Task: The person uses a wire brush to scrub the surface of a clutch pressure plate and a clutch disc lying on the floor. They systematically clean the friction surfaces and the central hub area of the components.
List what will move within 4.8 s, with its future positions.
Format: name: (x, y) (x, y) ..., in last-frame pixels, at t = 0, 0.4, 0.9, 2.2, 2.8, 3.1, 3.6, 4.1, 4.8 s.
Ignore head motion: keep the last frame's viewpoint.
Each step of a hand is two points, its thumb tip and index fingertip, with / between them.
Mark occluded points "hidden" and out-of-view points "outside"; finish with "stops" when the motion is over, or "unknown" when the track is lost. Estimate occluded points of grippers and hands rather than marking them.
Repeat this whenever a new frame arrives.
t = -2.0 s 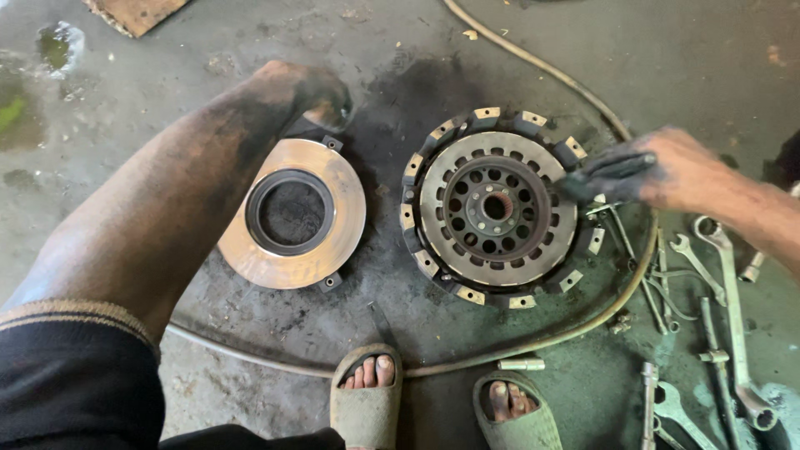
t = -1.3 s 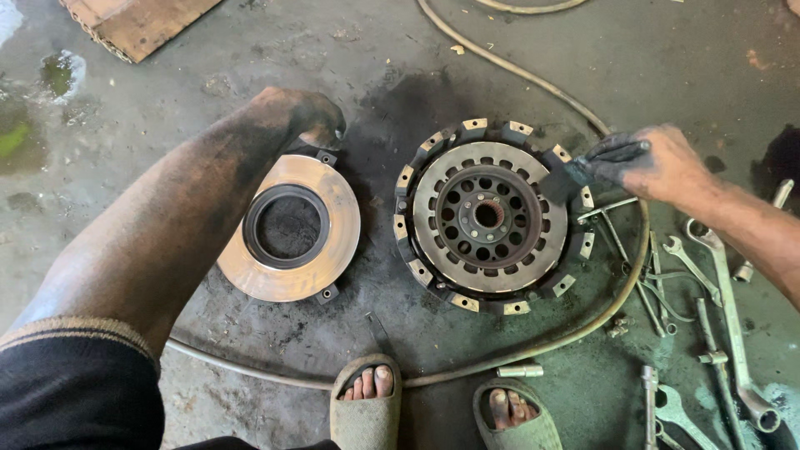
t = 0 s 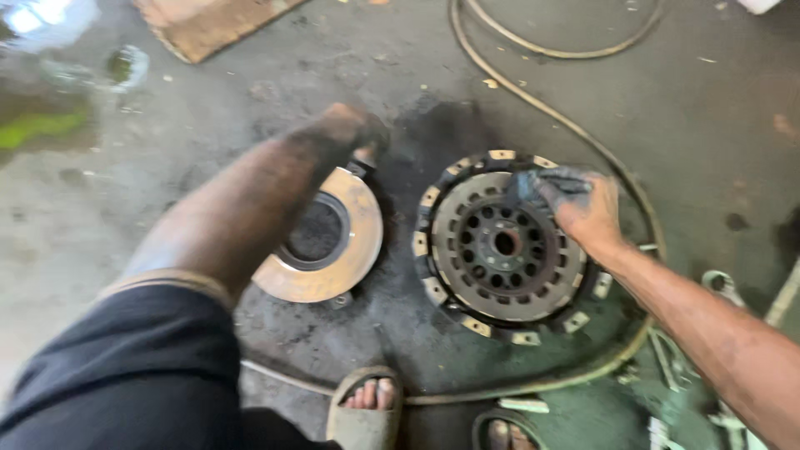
blue-handled brush: (545, 185) (487, 166) (467, 154) (456, 198) (457, 244) (461, 271) (489, 297) (520, 306) (561, 307)
left hand: (370, 156)/(376, 152) (376, 168)/(380, 162) (359, 169)/(360, 163) (359, 174)/(356, 167) (363, 169)/(362, 162) (369, 167)/(369, 160) (370, 168)/(371, 160) (377, 169)/(378, 161) (378, 173)/(381, 164)
right hand: (537, 187)/(547, 176) (488, 178)/(485, 163) (461, 150)/(462, 148) (447, 184)/(458, 179) (452, 247)/(451, 225) (462, 285)/(458, 281) (478, 314)/(466, 309) (509, 322)/(489, 311) (563, 332)/(534, 319)

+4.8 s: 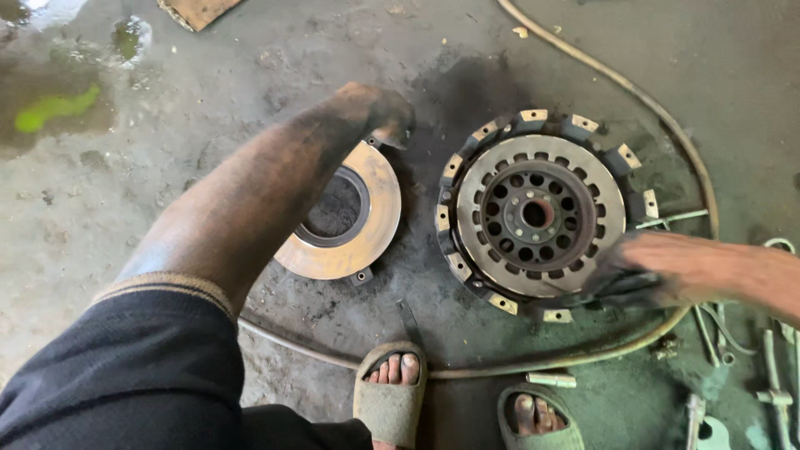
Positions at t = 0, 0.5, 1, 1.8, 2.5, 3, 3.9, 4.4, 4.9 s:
blue-handled brush: (605, 286) (641, 282) (640, 285) (669, 197) (659, 266) (678, 321) (671, 189) (657, 201) (666, 194)
left hand: (397, 144)/(400, 133) (401, 148)/(406, 135) (404, 147)/(408, 135) (401, 149)/(409, 138) (403, 155)/(409, 146) (406, 147)/(413, 135) (384, 159)/(387, 152) (385, 154)/(387, 143) (386, 153)/(392, 144)
right hand: (607, 314)/(572, 300) (667, 313)/(616, 277) (644, 302)/(613, 280) (671, 197)/(665, 188) (651, 278)/(643, 262) (682, 334)/(665, 310) (656, 200)/(660, 187) stops

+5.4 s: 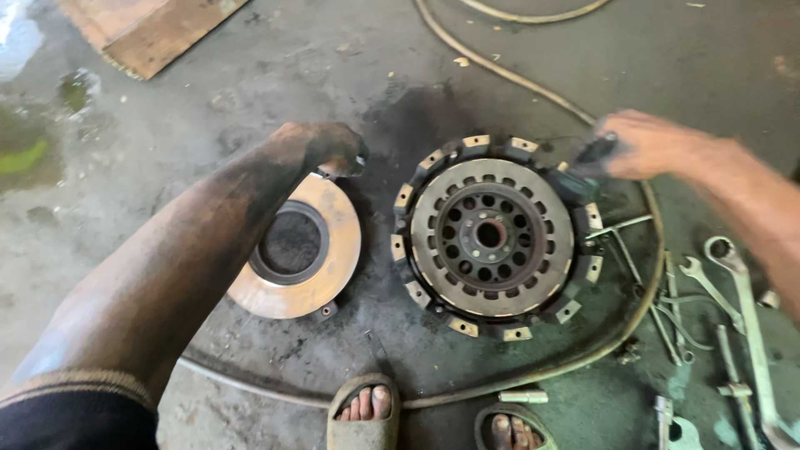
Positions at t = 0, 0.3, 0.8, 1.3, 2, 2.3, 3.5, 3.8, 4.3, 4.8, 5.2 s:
blue-handled brush: (588, 165) (520, 127) (582, 128) (587, 127) (592, 124) (626, 142) (622, 151) (541, 136) (559, 153) (586, 176) (512, 149)
ring-shaped metal pressure plate: (290, 245) (290, 245) (290, 245) (290, 245) (290, 245) (290, 245) (290, 245) (290, 245) (285, 235) (277, 249) (261, 289)
left hand: (353, 174)/(357, 164) (331, 178)/(329, 169) (333, 178)/(341, 166) (333, 183)/(334, 173) (336, 177)/(341, 169) (328, 179)/(328, 173) (335, 182)/(336, 172) (329, 190)/(330, 183) (359, 293)/(321, 244) (344, 295)/(311, 249) (248, 282)/(255, 257)
right hand: (570, 177)/(577, 167) (522, 142)/(518, 128) (592, 102)/(594, 111) (598, 102)/(595, 112) (589, 105)/(597, 107) (619, 130)/(640, 141) (626, 136)/(635, 141) (552, 134)/(554, 133) (541, 190)/(535, 187) (549, 196)/(535, 195) (516, 167)/(494, 169)

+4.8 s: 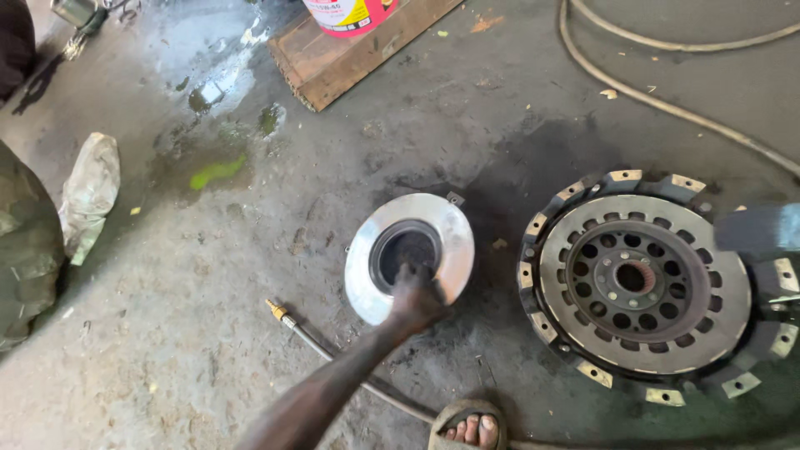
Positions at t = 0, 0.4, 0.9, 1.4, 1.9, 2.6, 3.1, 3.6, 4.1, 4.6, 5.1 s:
blue-handled brush: (778, 229) (673, 189) (475, 206) (394, 242) (407, 235) (388, 237) (428, 163) (434, 197) (436, 216) (411, 251) (397, 264)
ring-shaped metal pressure plate: (409, 257) (397, 290) (374, 275) (351, 258) (356, 268) (369, 270) (377, 250) (366, 250) (357, 257) stops
left hand: (454, 313)/(430, 264) (379, 282)/(384, 262) (327, 230)/(338, 233) (291, 239)/(302, 241) (290, 229)/(320, 237) (338, 230)/(382, 241) (336, 227)/(378, 237) (307, 217)/(352, 221) (294, 219)/(339, 221) (294, 219)/(340, 219) (290, 218)/(338, 214)
right hand: (718, 246)/(696, 243) (675, 208)/(645, 209) (495, 189)/(488, 197) (405, 258)/(390, 256) (405, 247)/(396, 249) (361, 206)/(353, 217) (406, 152)/(402, 156) (417, 191)/(408, 194) (429, 220)/(418, 219) (413, 242)/(402, 244) (401, 262)/(378, 262)

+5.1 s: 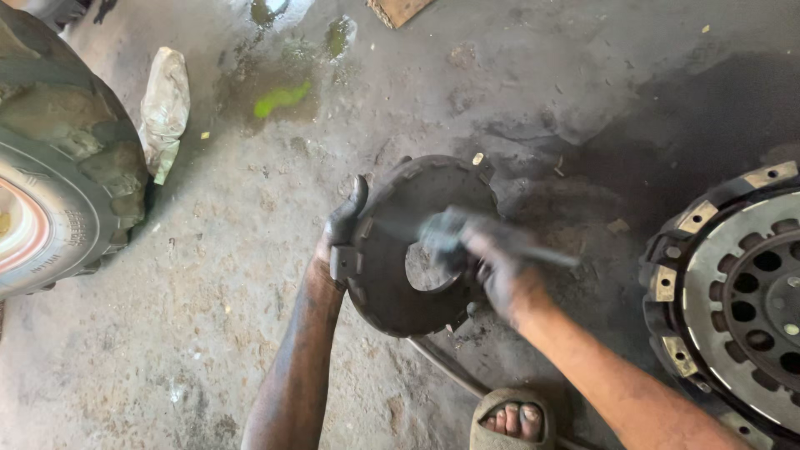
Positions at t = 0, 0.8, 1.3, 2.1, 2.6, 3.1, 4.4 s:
blue-handled brush: (472, 240) (535, 252) (550, 248) (520, 290) (521, 277) (521, 279) (543, 238)
ring-shaped metal pressure plate: (422, 247) (423, 239) (424, 231) (428, 243) (425, 239) stops
left hand: (348, 176)/(405, 170) (349, 171)/(401, 165) (350, 167)/(400, 161) (358, 172)/(405, 167) (356, 176)/(399, 168) (358, 177)/(402, 168) (368, 183)/(404, 164)
right hand: (477, 240)/(449, 234) (538, 248)/(524, 247) (538, 261)/(531, 251) (498, 290)/(497, 271) (501, 282)/(497, 271) (498, 285)/(493, 276) (512, 224)/(514, 214)

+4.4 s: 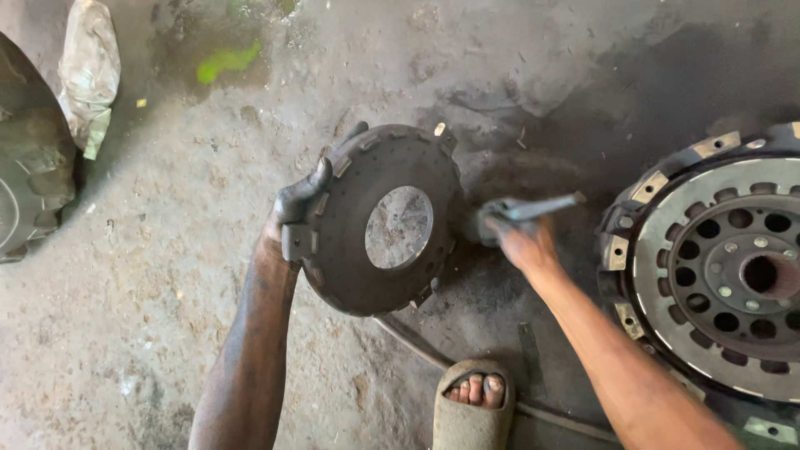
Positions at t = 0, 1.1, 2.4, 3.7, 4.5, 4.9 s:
blue-handled brush: (512, 215) (522, 132) (519, 281) outside outside outside
ring-shaped metal pressure plate: (385, 221) (388, 228) (240, 359) (287, 402) stops
left hand: (325, 158)/(367, 137) (331, 176)/(365, 146) (218, 334)/(230, 297) (338, 301)/(339, 295) outside/(402, 407) outside/(427, 402)
right hand: (481, 201)/(483, 191) (495, 149)/(491, 143) (497, 296)/(491, 278) (796, 158)/(774, 120) outside/(796, 178) outside

